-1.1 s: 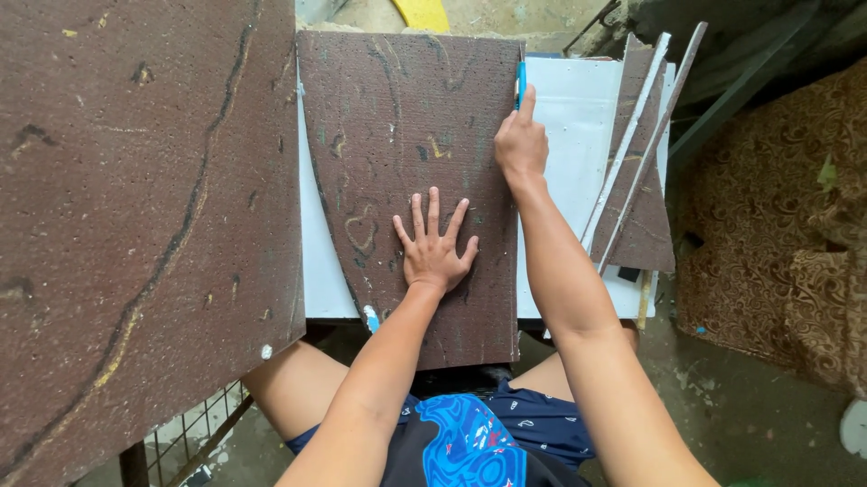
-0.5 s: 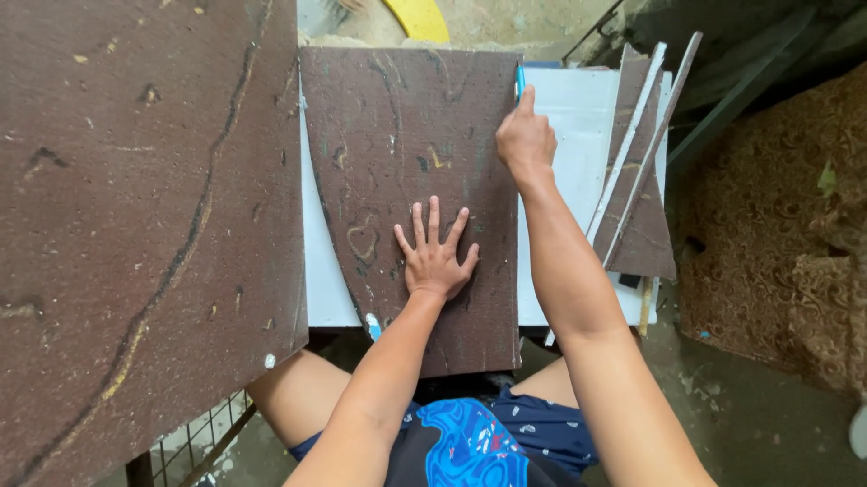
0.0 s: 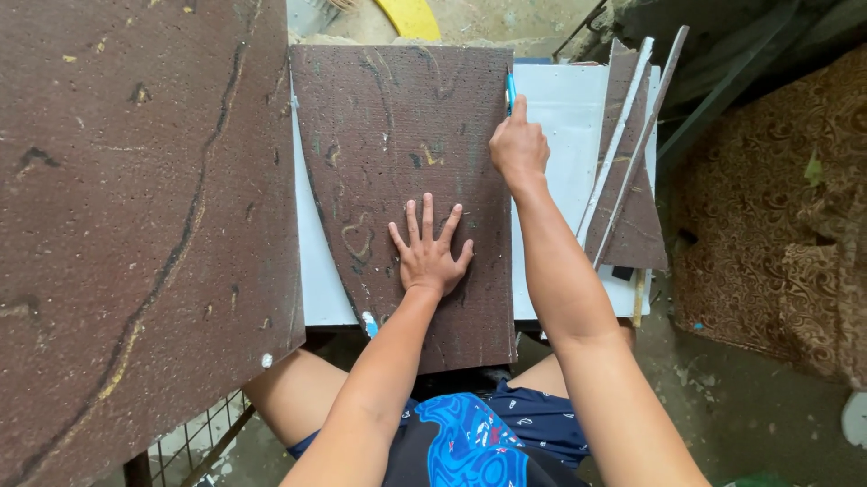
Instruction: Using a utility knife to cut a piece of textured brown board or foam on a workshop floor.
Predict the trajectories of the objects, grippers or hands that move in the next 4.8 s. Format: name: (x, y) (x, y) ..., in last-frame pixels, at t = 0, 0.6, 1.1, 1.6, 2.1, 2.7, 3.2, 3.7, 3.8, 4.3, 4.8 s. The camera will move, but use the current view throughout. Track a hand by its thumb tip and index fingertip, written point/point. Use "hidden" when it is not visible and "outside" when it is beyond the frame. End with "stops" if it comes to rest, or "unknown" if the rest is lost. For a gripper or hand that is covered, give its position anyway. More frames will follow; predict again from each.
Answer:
blue utility knife: (511, 93) (510, 111) (511, 127) (510, 150) (509, 168) (509, 188) (520, 214) (514, 86) (516, 81) (513, 85) (511, 77)
right hand: (508, 121)/(520, 99) (508, 139)/(518, 119) (510, 153)/(518, 135) (508, 176)/(518, 160) (507, 196)/(518, 179) (508, 215)/(518, 196) (513, 244)/(524, 216) (507, 114)/(519, 87) (509, 108)/(520, 83) (507, 112)/(516, 87) (513, 103)/(521, 79)

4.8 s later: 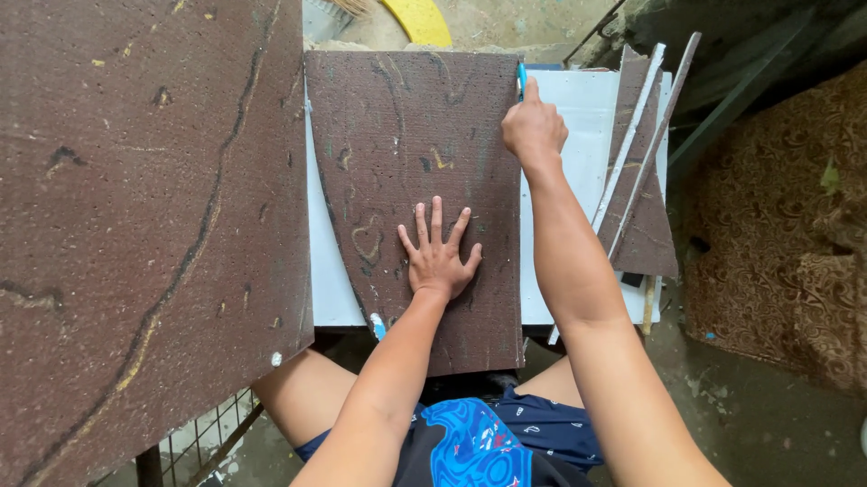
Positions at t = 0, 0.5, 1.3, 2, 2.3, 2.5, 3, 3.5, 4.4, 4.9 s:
blue utility knife: (522, 81) (521, 106) (517, 182) (518, 218) (518, 239) (518, 247) (518, 274) (524, 274) (518, 222) (518, 261)
brown foam board with a curved edge: (421, 202) (421, 202) (421, 202) (421, 202) (421, 202) (421, 202) (421, 202) (421, 202) (424, 168) (428, 172)
left hand: (480, 247)/(467, 206) (478, 248)/(467, 210) (479, 247)/(468, 209) (478, 248)/(469, 209) (479, 247)/(468, 210) (479, 248)/(468, 210) (479, 248)/(468, 211) (461, 376)/(492, 326) (484, 296)/(484, 255) (484, 291)/(483, 251)
right hand: (523, 107)/(531, 84) (522, 131)/(526, 111) (516, 211)/(526, 185) (516, 248)/(526, 221) (516, 269)/(525, 242) (516, 277)/(525, 250) (517, 304)/(525, 276) (523, 301)/(531, 270) (518, 248)/(525, 219) (518, 289)/(528, 257)

